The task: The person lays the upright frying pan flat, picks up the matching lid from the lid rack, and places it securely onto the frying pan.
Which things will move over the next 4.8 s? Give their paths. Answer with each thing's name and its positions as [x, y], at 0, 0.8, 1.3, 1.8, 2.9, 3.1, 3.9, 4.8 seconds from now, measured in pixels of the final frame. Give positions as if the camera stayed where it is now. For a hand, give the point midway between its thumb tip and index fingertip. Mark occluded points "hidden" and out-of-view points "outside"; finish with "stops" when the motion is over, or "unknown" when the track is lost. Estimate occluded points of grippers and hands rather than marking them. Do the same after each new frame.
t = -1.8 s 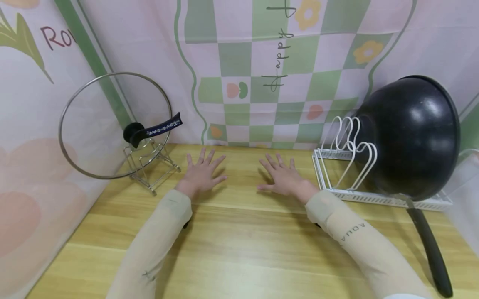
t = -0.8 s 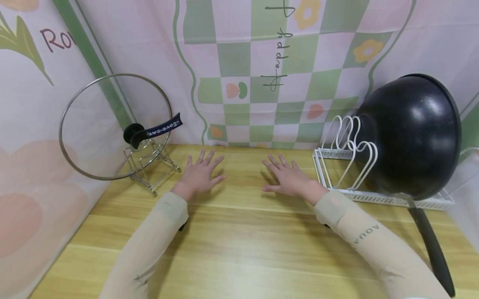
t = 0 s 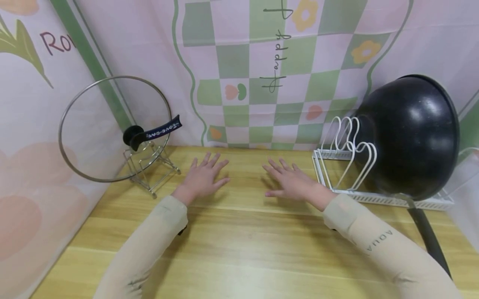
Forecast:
left hand: [239, 169] [244, 171] [248, 171] [252, 170] [274, 170] [280, 170] [288, 173] [290, 177]
right hand: [275, 179] [284, 175] [290, 173] [297, 171] [314, 163] [317, 161] [339, 148] [359, 141]

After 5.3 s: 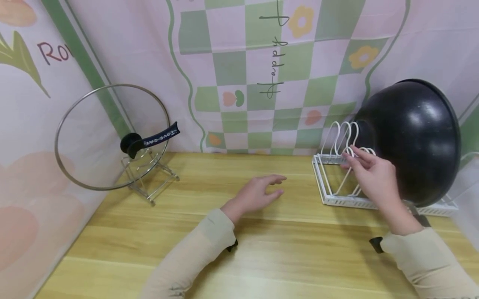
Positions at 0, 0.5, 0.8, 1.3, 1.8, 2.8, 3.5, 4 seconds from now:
left hand: [295, 185] [312, 190] [321, 190] [325, 179] [336, 179] [354, 184] stops

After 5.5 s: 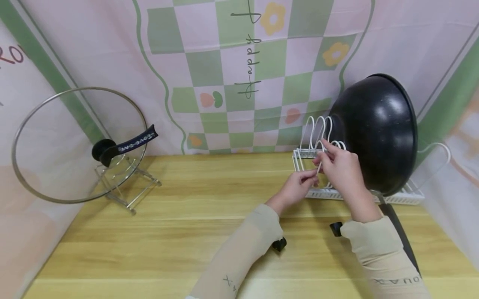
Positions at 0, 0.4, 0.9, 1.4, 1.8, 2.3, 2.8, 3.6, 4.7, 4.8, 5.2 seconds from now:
black frying pan: [376, 136] [375, 137] [372, 137] [369, 137] [367, 137] [366, 137] [365, 137] [363, 137] [361, 138] stops
left hand: [328, 174] [327, 174] [324, 174] [322, 174] [321, 175] [319, 176] [318, 177] [316, 178] [314, 178] stops
right hand: [330, 144] [329, 144] [326, 144] [322, 144] [321, 143] [319, 143] [317, 143] [316, 144] [313, 145] stops

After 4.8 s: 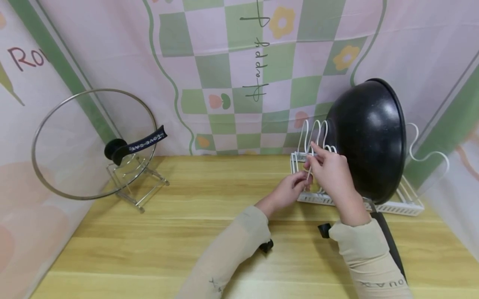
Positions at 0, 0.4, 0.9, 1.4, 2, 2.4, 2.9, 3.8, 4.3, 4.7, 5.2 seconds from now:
white wire pan rack: [352, 178] [352, 178] [351, 177] [350, 177] [349, 178] [347, 177] [345, 177] [343, 176] stops
black frying pan: [368, 142] [367, 142] [364, 142] [363, 142] [361, 142] [360, 142] [358, 142] [356, 141] [356, 142] [354, 142] [351, 143]
left hand: [320, 182] [319, 182] [317, 181] [316, 182] [314, 181] [313, 180] [311, 180] [308, 179] [308, 179] [307, 178] [304, 179]
right hand: [320, 148] [318, 148] [317, 148] [315, 148] [314, 147] [311, 146] [310, 146] [308, 146] [308, 146] [305, 145] [303, 146]

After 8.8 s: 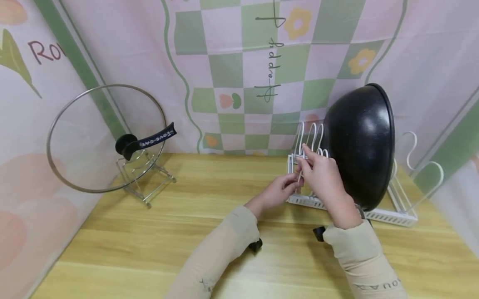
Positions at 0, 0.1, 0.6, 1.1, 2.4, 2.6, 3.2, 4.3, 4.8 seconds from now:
white wire pan rack: [349, 182] [349, 182] [350, 182] [349, 182] [345, 182] [344, 182] [342, 182] [338, 182] [338, 182]
black frying pan: [361, 147] [361, 147] [360, 147] [359, 147] [354, 147] [353, 146] [349, 146] [345, 147] [345, 147]
left hand: [311, 184] [312, 185] [312, 185] [312, 179] [306, 181] [305, 181] [303, 179] [299, 180] [299, 180]
right hand: [311, 151] [311, 151] [312, 151] [311, 150] [306, 148] [306, 147] [303, 147] [300, 145] [300, 145]

